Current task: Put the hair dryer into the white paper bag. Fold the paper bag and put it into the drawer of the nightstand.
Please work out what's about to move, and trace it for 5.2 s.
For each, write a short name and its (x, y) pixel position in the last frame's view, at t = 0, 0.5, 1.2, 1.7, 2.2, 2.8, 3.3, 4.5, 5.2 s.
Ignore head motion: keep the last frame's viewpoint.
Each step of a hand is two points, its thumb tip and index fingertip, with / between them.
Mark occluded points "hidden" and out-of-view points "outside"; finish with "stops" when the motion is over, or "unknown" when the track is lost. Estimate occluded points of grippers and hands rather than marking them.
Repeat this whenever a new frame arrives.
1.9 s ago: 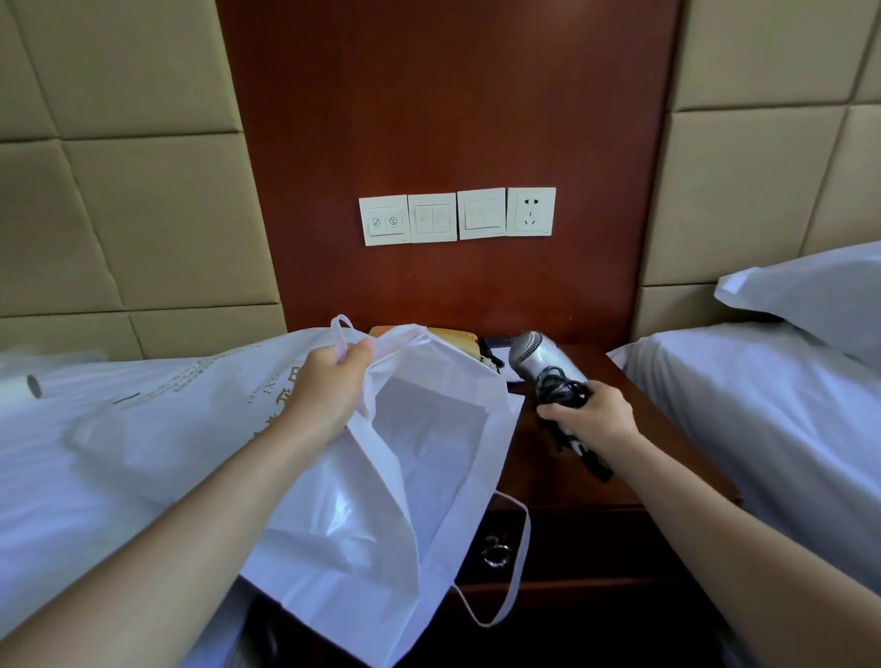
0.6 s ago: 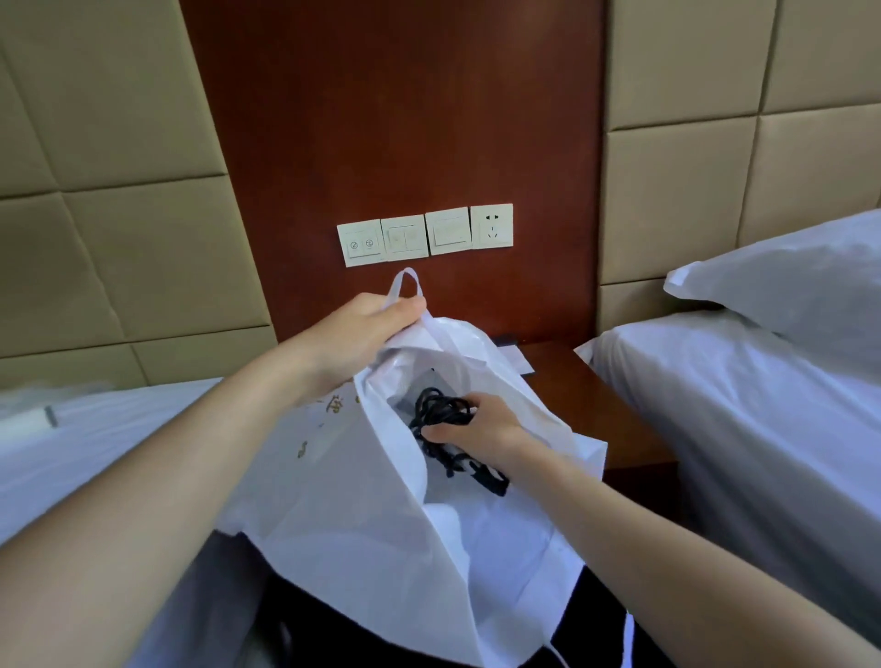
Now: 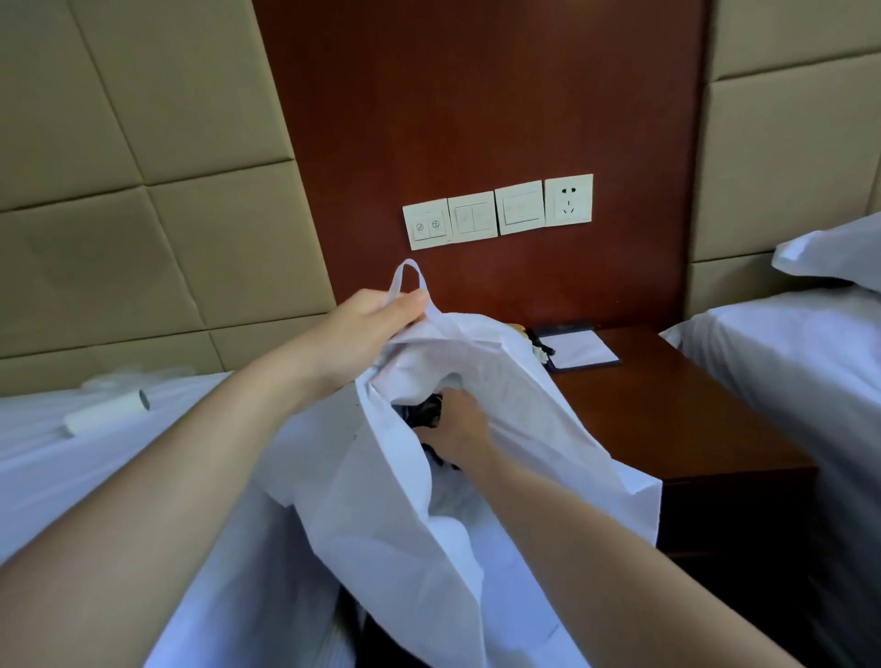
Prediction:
silver hair dryer with black cord: (424, 412) (451, 434) (451, 434) (423, 427) (415, 409) hidden hidden hidden hidden
white paper bag with gold logo: (420, 489) (449, 514) (465, 511) (426, 488) (402, 477) (440, 535) (444, 498) (443, 513) (521, 505)
left hand: (428, 286)/(424, 349) (436, 312)/(443, 375) (480, 321)/(490, 359) (415, 285)/(434, 335) (391, 280)/(413, 329) (482, 345)/(479, 391) (614, 611)/(573, 470) (510, 484)/(496, 447) (599, 483)/(588, 451)
right hand: (408, 431)/(435, 422) (481, 438)/(473, 413) (594, 467)/(590, 510) (417, 450)/(443, 458) (359, 452)/(357, 454) (557, 443)/(535, 474) (572, 400)/(554, 402) (626, 459)/(642, 471) (728, 508)/(712, 508)

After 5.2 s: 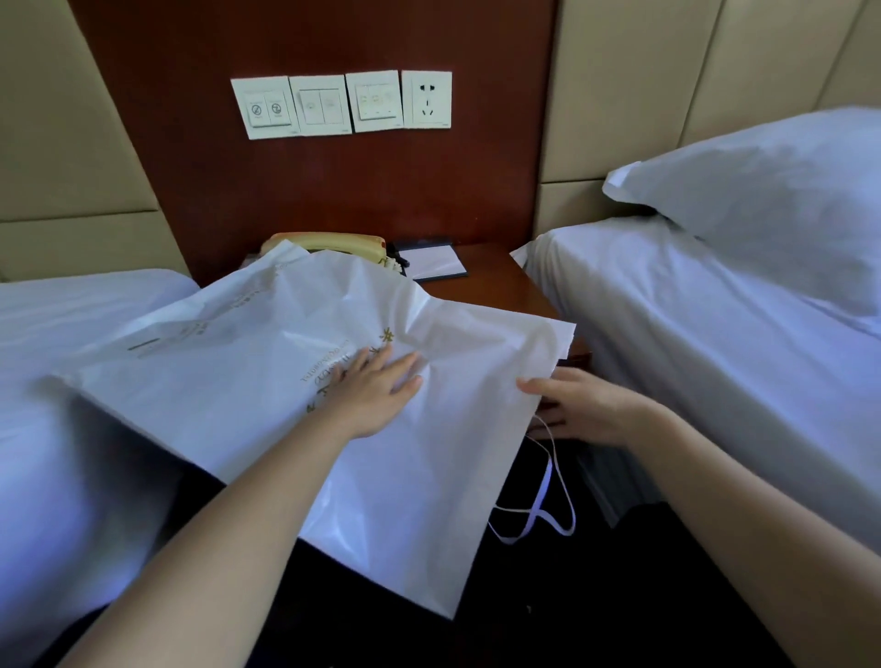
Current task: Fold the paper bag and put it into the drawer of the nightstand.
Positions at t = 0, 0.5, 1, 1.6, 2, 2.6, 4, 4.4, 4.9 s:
white paper bag with gold logo: (344, 399) (308, 383) (253, 346) (269, 336) (265, 317) (261, 334) (393, 336) stops
left hand: (419, 376)/(418, 350) (339, 355)/(368, 368) (120, 316)/(256, 322) (266, 322)/(287, 328) (190, 330)/(207, 324) (144, 346)/(159, 341) (274, 330)/(273, 349) (255, 325)/(260, 339) (341, 320)/(325, 282)
right hand: (513, 386)/(503, 388) (431, 303)/(415, 319) (375, 264)/(367, 274) (378, 259)/(370, 271) (420, 280)/(446, 250) (397, 268)/(404, 295) (519, 300)/(512, 299) (510, 285)/(510, 260) (486, 300)/(483, 286)

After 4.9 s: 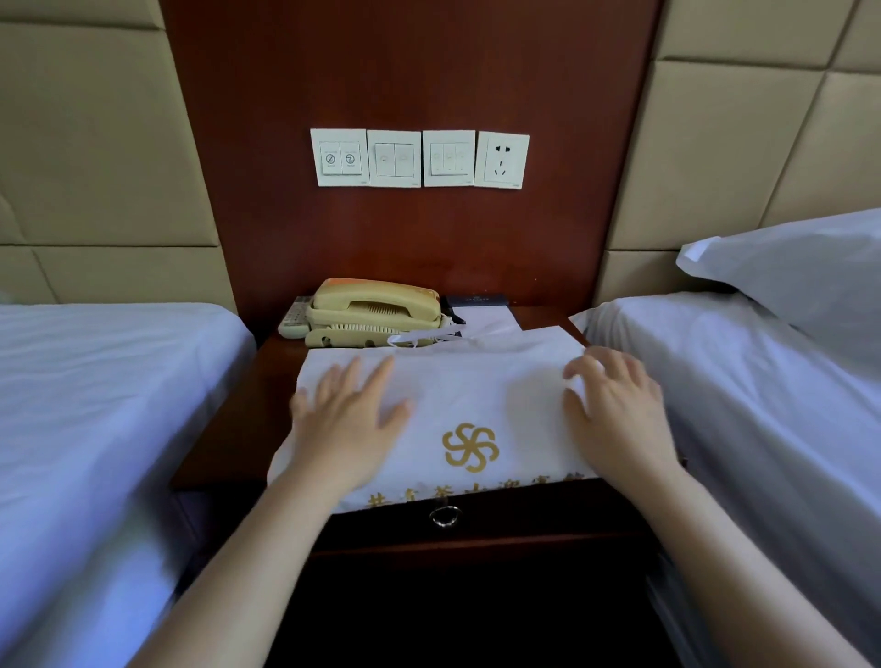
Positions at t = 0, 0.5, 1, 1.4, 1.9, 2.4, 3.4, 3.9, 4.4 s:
white paper bag with gold logo: (458, 417) (460, 416) (452, 422) (437, 438) (419, 457) (420, 441) (289, 429) (232, 485) (271, 524)
wooden nightstand drawer with ring pull: (445, 516) (445, 516) (445, 516) (445, 516) (445, 516) (445, 516) (445, 516) (445, 516) (437, 537)
left hand: (403, 394)/(387, 347) (420, 370)/(412, 376) (336, 399)/(319, 391) (438, 521)/(422, 590) (427, 436)/(422, 445) (433, 444)/(434, 454) (258, 397)/(271, 387) (194, 432)/(180, 437) (262, 459)/(225, 428)
right hand: (573, 388)/(566, 370) (483, 358)/(478, 348) (492, 377)/(510, 350) (511, 401)/(528, 370) (497, 447)/(521, 402) (498, 469)/(532, 415) (506, 445)/(489, 432) (461, 512)/(463, 511) (443, 507)/(438, 521)

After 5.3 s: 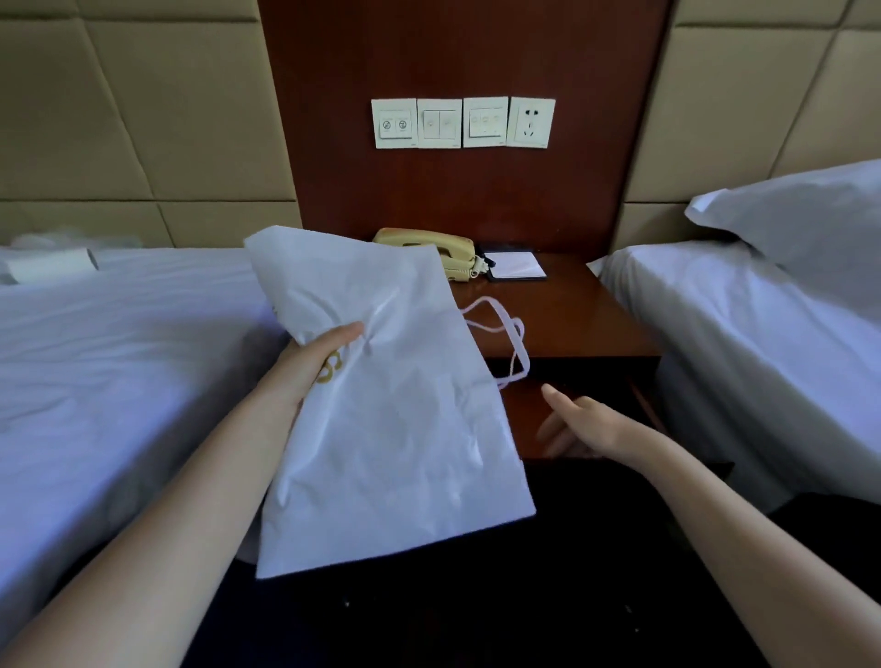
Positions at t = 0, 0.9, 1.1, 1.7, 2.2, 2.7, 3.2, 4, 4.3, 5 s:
white paper bag with gold logo: (388, 399) (476, 342) (500, 353) (493, 386) (499, 423) (488, 441) (486, 444) (489, 450) (489, 454) (495, 447)
left hand: (358, 326)/(360, 322) (459, 309)/(433, 305) (327, 304)/(381, 289) (385, 330)/(394, 341) (380, 393)/(362, 370) (379, 421)/(362, 405) (376, 395)/(362, 385) (487, 438)/(480, 411) (481, 430)/(474, 410) (465, 416)/(456, 390)
right hand: (541, 382)/(536, 443) (589, 360)/(582, 363) (621, 347)/(610, 351) (606, 336)/(594, 348) (583, 374)/(580, 385) (572, 408)/(574, 415) (571, 399)/(591, 416) (463, 386)/(457, 386) (483, 377)/(487, 390) (499, 389)/(490, 363)

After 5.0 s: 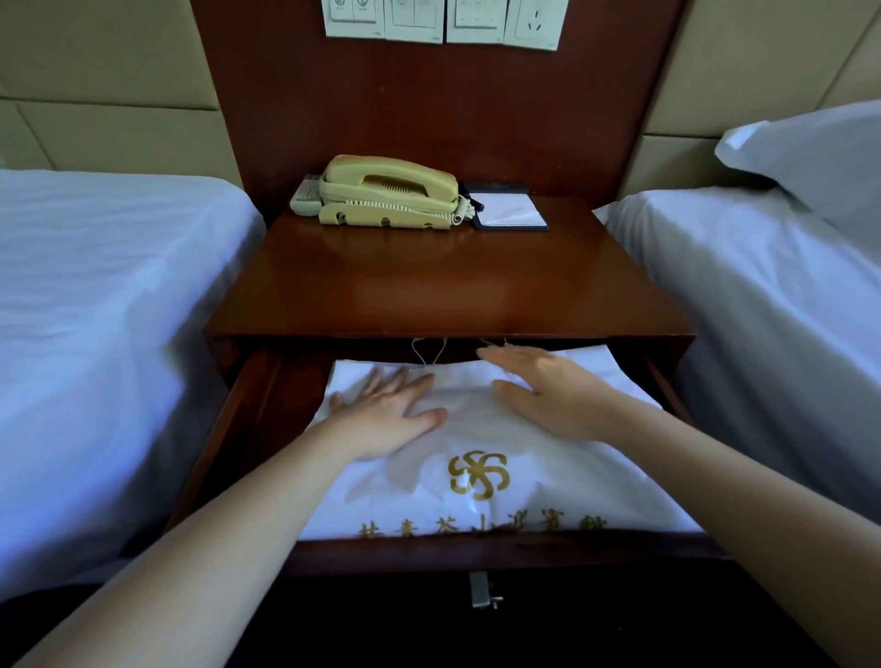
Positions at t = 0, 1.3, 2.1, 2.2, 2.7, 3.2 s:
white paper bag with gold logo: (482, 448) (462, 417) (459, 401) (459, 394) (455, 353) (455, 353)
wooden nightstand drawer with ring pull: (483, 590) (480, 551) (480, 536) (478, 513) (469, 431) (462, 378)
left hand: (444, 411)/(433, 372) (461, 452)/(486, 400) (488, 528)/(462, 403) (483, 499)/(459, 395) (466, 416)/(431, 358) (456, 361)/(427, 314)
right hand: (492, 380)/(480, 342) (525, 468)/(491, 413) (505, 501)/(488, 423) (505, 491)/(491, 413) (493, 409)/(497, 361) (484, 356)/(502, 299)

